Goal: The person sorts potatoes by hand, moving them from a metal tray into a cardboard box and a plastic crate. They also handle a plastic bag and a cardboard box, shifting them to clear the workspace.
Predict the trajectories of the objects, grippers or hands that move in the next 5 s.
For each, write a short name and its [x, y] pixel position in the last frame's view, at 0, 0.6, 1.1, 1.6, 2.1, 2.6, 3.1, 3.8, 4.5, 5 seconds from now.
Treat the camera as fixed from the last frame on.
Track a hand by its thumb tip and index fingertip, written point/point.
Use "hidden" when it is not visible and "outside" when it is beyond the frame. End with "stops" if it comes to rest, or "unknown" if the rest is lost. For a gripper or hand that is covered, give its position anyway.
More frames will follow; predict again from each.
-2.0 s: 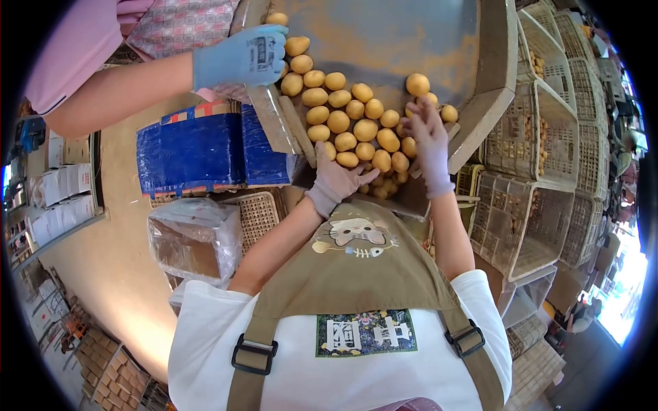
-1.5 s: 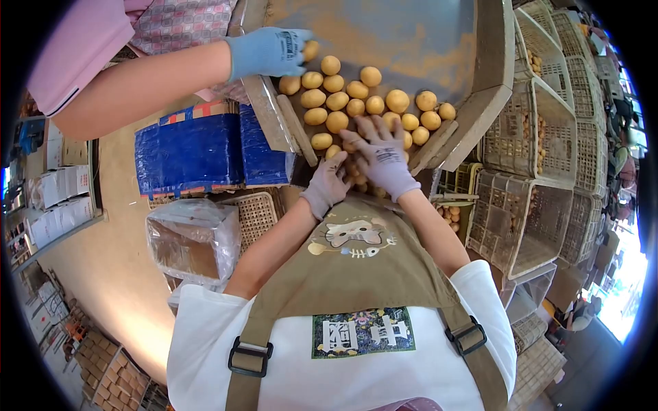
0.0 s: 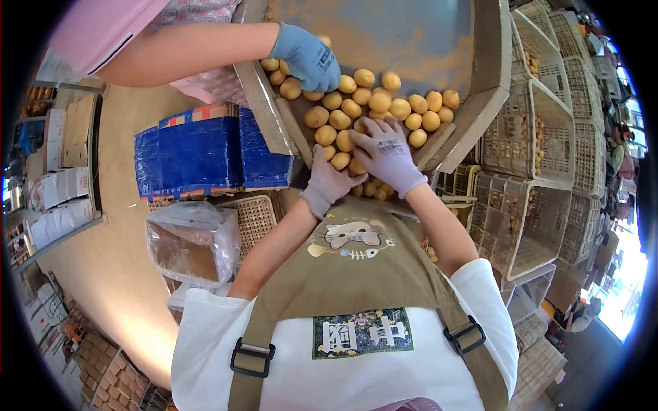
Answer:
large oval yellow potato: [270, 51] [270, 51] [270, 51] [270, 51] [270, 51] [270, 51] [288, 58] [395, 108] hidden hidden
bunch of yellow potatoes: [368, 136] [380, 128] [370, 124] [393, 127] [391, 137] [342, 114] [343, 125] [343, 125] [332, 107] [361, 132]
left hand: [320, 141]/[348, 139] [316, 141]/[346, 138] [324, 149]/[347, 142] [323, 147]/[349, 141] [327, 146]/[351, 140] [316, 140]/[344, 143] [315, 136]/[345, 134] [329, 135]/[359, 130] [317, 136]/[351, 137] [354, 152]/[356, 130]
right hand: [360, 145]/[358, 133] [369, 156]/[368, 129] [358, 136]/[346, 114] [384, 148]/[381, 122] [384, 169]/[382, 146] [321, 128]/[306, 110] [296, 73]/[289, 51] [402, 104]/[392, 94] [290, 97]/[279, 92] [431, 109]/[436, 92]

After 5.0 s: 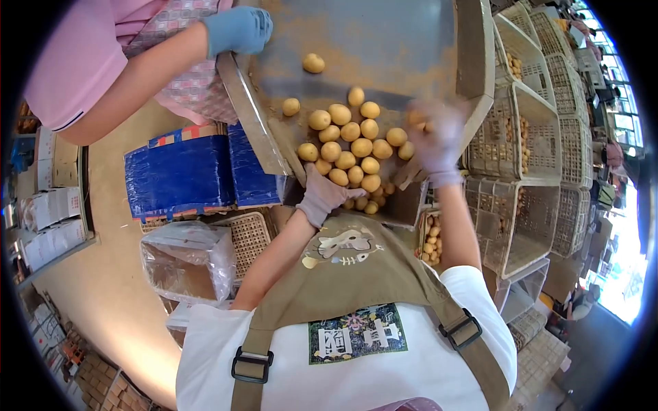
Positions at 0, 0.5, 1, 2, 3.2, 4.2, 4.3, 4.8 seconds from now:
bunch of yellow potatoes: [352, 149] [371, 151] [362, 137] [341, 155] [371, 151] [371, 156] [372, 155] [391, 143]
left hand: [346, 170]/[346, 147] [314, 153]/[344, 148] [312, 152]/[345, 148] [364, 189]/[321, 156] [334, 164]/[348, 150] [324, 165]/[340, 159] [319, 164]/[334, 158] [334, 182]/[329, 161]
right hand: [419, 123]/[423, 107] [370, 169]/[363, 148] [364, 127]/[365, 110] [299, 145]/[285, 124] [364, 194]/[355, 170] [367, 190]/[361, 168] [368, 180]/[367, 159] [389, 146]/[393, 128]

